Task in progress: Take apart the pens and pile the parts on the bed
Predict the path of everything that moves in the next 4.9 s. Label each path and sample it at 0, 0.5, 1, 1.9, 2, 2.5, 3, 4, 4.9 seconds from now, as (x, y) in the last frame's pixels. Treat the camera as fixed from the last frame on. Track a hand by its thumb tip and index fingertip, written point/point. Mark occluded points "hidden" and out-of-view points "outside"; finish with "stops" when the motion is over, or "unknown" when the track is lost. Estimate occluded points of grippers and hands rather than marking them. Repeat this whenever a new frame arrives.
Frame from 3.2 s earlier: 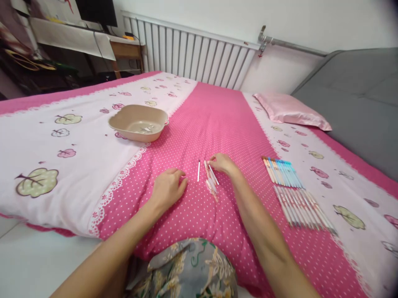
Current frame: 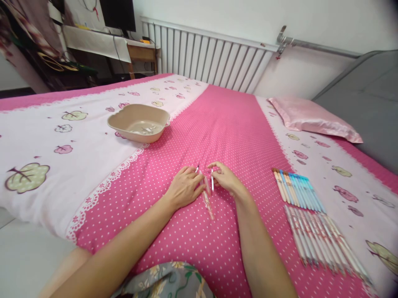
white pen refill: (212, 180) (210, 163) (233, 153) (220, 151) (219, 152) (213, 155) (200, 161) (173, 160) (176, 160)
white pen refill: (197, 170) hidden hidden hidden hidden hidden hidden hidden (195, 182)
translucent pen grip section: (201, 176) (199, 174) (194, 169) (197, 169) (197, 169) (196, 170) (195, 169) (174, 161) (176, 160)
left hand: (206, 186)/(204, 182) (204, 184)/(203, 178) (194, 173)/(196, 163) (194, 175)/(199, 167) (194, 175)/(199, 167) (195, 176)/(199, 167) (195, 175)/(198, 165) (176, 164)/(175, 158) (178, 165)/(177, 159)
right hand: (212, 174)/(207, 169) (211, 165)/(212, 158) (226, 152)/(217, 149) (216, 156)/(237, 137) (215, 156)/(236, 137) (211, 159)/(226, 140) (205, 162)/(208, 145) (188, 179)/(184, 180) (199, 173)/(195, 175)

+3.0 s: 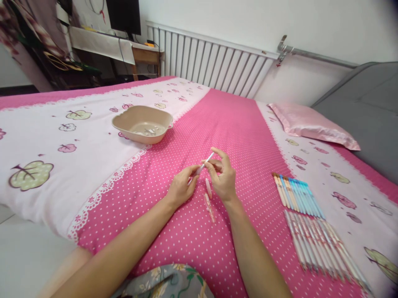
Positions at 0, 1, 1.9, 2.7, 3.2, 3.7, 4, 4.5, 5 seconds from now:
white pen refill: (204, 164) (177, 161) (179, 161) (196, 167) (198, 167) (199, 167) (199, 168) (199, 168) hidden
translucent pen grip section: (198, 171) (177, 163) (179, 162) (192, 169) (193, 171) stops
pink patterned pen barrel: hidden hidden hidden (224, 154) (221, 155) (217, 156) (214, 156) stops
left hand: (198, 177)/(201, 168) (178, 166)/(178, 159) (181, 166)/(180, 160) (191, 177)/(195, 168) (191, 177)/(196, 169) stops
right hand: (209, 164)/(212, 148) (190, 181)/(186, 181) (201, 175)/(198, 177) (225, 155)/(229, 149) (222, 156)/(224, 149) (215, 159)/(217, 151) (212, 160)/(215, 153) (211, 160)/(213, 153) (206, 163)/(207, 154)

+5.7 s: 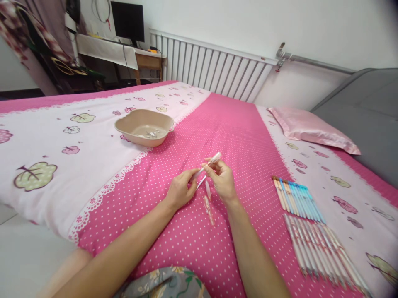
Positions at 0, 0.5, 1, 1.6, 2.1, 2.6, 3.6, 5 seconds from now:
right hand: (205, 166)/(205, 160) (206, 167)/(205, 156) (204, 168)/(208, 166) (205, 167)/(209, 151) (203, 168)/(206, 160) (205, 169)/(208, 151) (204, 169)/(208, 152) (203, 170)/(207, 155)

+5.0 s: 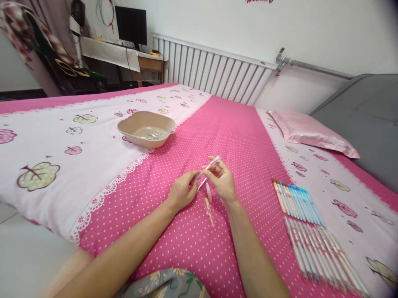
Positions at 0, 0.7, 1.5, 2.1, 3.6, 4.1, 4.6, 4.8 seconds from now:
translucent pen grip section: (198, 176) (199, 175) (199, 175) (200, 175) (200, 175) (194, 169) (186, 168) (187, 168)
pink patterned pen barrel: (212, 163) (212, 163) (213, 162) (215, 161) (211, 159) (196, 152) (172, 153) (177, 152)
left hand: (198, 182)/(201, 173) (197, 181)/(202, 173) (198, 181)/(201, 171) (199, 180)/(201, 177) (200, 181)/(199, 181) (197, 178)/(197, 174) (191, 172)/(189, 170) (191, 172)/(191, 172)
right hand: (205, 171)/(209, 157) (205, 172)/(207, 156) (206, 169)/(209, 158) (208, 168)/(211, 156) (206, 169)/(208, 158) (203, 170)/(206, 157) (196, 178)/(197, 171) (193, 179)/(191, 173)

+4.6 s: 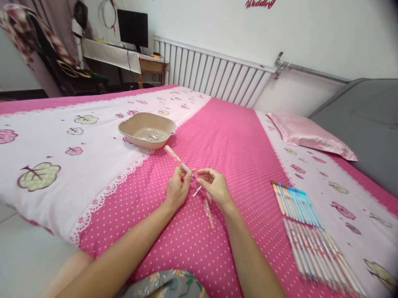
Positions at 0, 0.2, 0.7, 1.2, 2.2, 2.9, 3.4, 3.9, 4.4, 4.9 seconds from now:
translucent pen grip section: (187, 169) (188, 169) (206, 167) hidden hidden hidden hidden hidden hidden hidden
pink patterned pen barrel: (173, 154) (177, 154) (196, 150) hidden hidden hidden hidden hidden hidden hidden
left hand: (191, 173)/(189, 172) (191, 174)/(191, 173) (188, 173)/(190, 171) (170, 184)/(173, 182) (161, 252)/(162, 222) (160, 253)/(161, 223) (160, 252)/(162, 223) outside/(177, 276) (162, 292)/(167, 291) (188, 297)/outside
right hand: (196, 179)/(198, 173) (193, 180)/(192, 174) (209, 172)/(208, 170) unknown

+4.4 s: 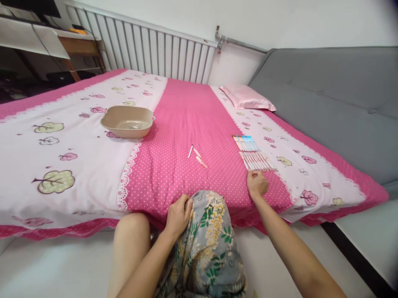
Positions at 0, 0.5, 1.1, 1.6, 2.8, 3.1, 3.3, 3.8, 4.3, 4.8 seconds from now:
left hand: (191, 201)/(192, 203) (205, 187)/(204, 196) (207, 237)/(200, 242) (153, 212)/(149, 219) unknown
right hand: (251, 170)/(252, 175) (251, 170)/(252, 174) (251, 170)/(251, 174) (250, 170)/(251, 175) (250, 171)/(251, 175) (250, 171)/(250, 175) (249, 170)/(250, 175) (249, 170)/(248, 175) (219, 139)/(219, 142) (193, 146)/(194, 146)

